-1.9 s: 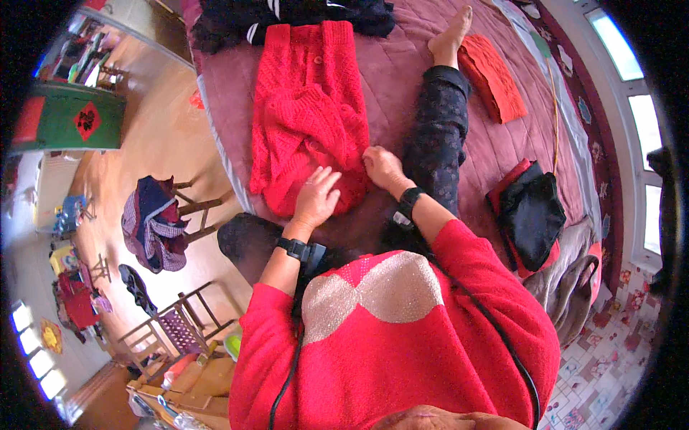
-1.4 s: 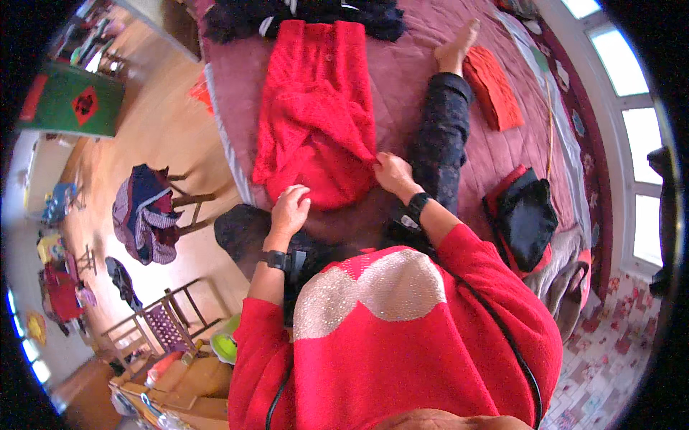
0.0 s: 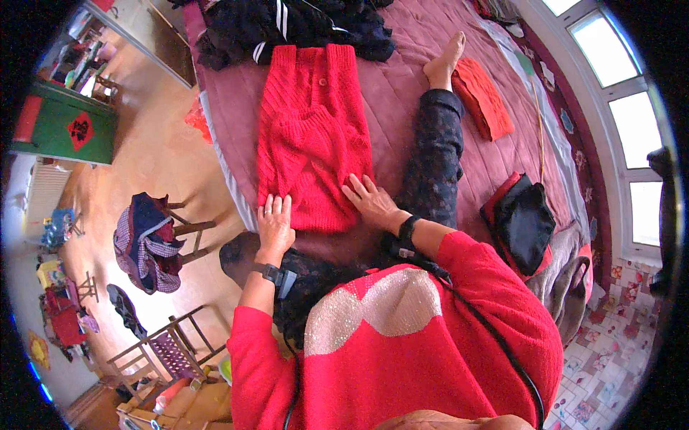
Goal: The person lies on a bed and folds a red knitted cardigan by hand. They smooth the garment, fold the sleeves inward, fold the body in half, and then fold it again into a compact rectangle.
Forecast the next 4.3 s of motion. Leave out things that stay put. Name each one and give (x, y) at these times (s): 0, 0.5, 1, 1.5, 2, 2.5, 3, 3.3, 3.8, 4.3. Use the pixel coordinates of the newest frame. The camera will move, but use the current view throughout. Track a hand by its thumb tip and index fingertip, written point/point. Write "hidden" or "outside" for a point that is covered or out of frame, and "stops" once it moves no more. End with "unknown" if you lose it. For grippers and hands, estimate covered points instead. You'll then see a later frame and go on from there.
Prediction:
red knitted cardigan: (314, 140) (316, 130) (328, 163) (328, 147) (325, 148) (325, 148) (329, 143) (328, 146) (332, 178) (327, 172)
left hand: (285, 225)/(287, 196) (280, 208)/(286, 198) (289, 245)/(297, 236) (282, 141)/(277, 128) (275, 166)/(262, 162) (277, 172)/(265, 163) (303, 148)/(296, 124) (292, 168)/(292, 156) (292, 241)/(291, 228) (277, 130)/(267, 126)
right hand: (361, 204)/(345, 184) (366, 193)/(354, 183) (393, 220)/(379, 217) (368, 140)/(366, 128) (365, 142)/(382, 127) (369, 149)/(371, 145) (369, 152)/(368, 146) (370, 164)/(363, 152) (390, 205)/(378, 193) (363, 116)/(368, 108)

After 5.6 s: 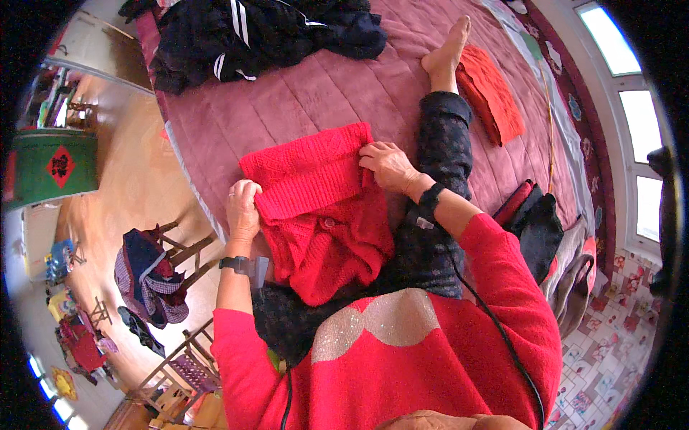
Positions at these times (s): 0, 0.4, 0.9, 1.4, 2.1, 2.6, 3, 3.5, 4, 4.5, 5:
red knitted cardigan: (320, 207) (322, 209) (316, 208) (319, 213) (322, 212) (320, 222) (317, 212) (321, 211) (320, 214) (321, 215) (312, 187)
left hand: (260, 194)/(257, 185) (248, 194)/(250, 184) (252, 191)/(243, 178) (300, 176)/(280, 153) (299, 195)/(280, 170) (300, 282)/(289, 270) (317, 297)/(297, 265) (317, 294)/(298, 260) (298, 282)/(293, 267) (286, 277)/(283, 265) (249, 192)/(248, 180)
right hand: (372, 168)/(360, 161) (364, 178)/(353, 167) (366, 193)/(352, 180) (321, 163)/(321, 136) (347, 179)/(344, 153) (379, 238)/(376, 224) (375, 260)/(360, 247) (372, 255)/(366, 247) (380, 248)/(370, 235) (383, 251)/(369, 243) (357, 158)/(350, 145)

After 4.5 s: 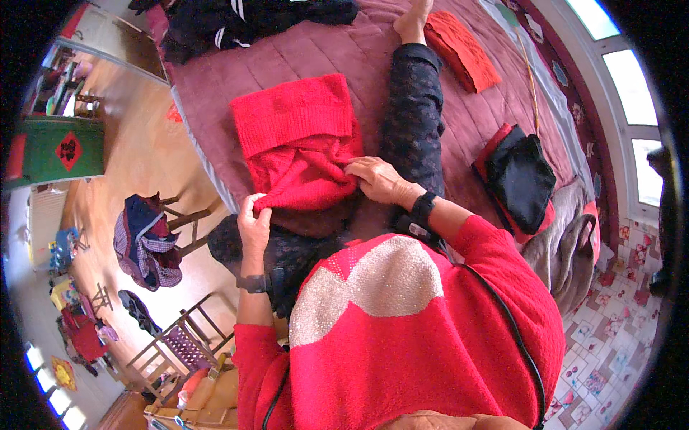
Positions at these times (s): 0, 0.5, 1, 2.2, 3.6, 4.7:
red knitted cardigan: (299, 143) (292, 119) (297, 123) (294, 121) (302, 150) (303, 145)
left hand: (266, 206)/(264, 194) (237, 125)/(237, 116) (245, 114)/(244, 111) (259, 169)/(254, 156) (248, 135)/(244, 134) (259, 109)/(262, 106)
right hand: (360, 180)/(346, 171) (332, 95)/(326, 86) (333, 98)/(331, 94) (341, 139)/(334, 128) (348, 119)/(354, 117) (329, 108)/(326, 109)

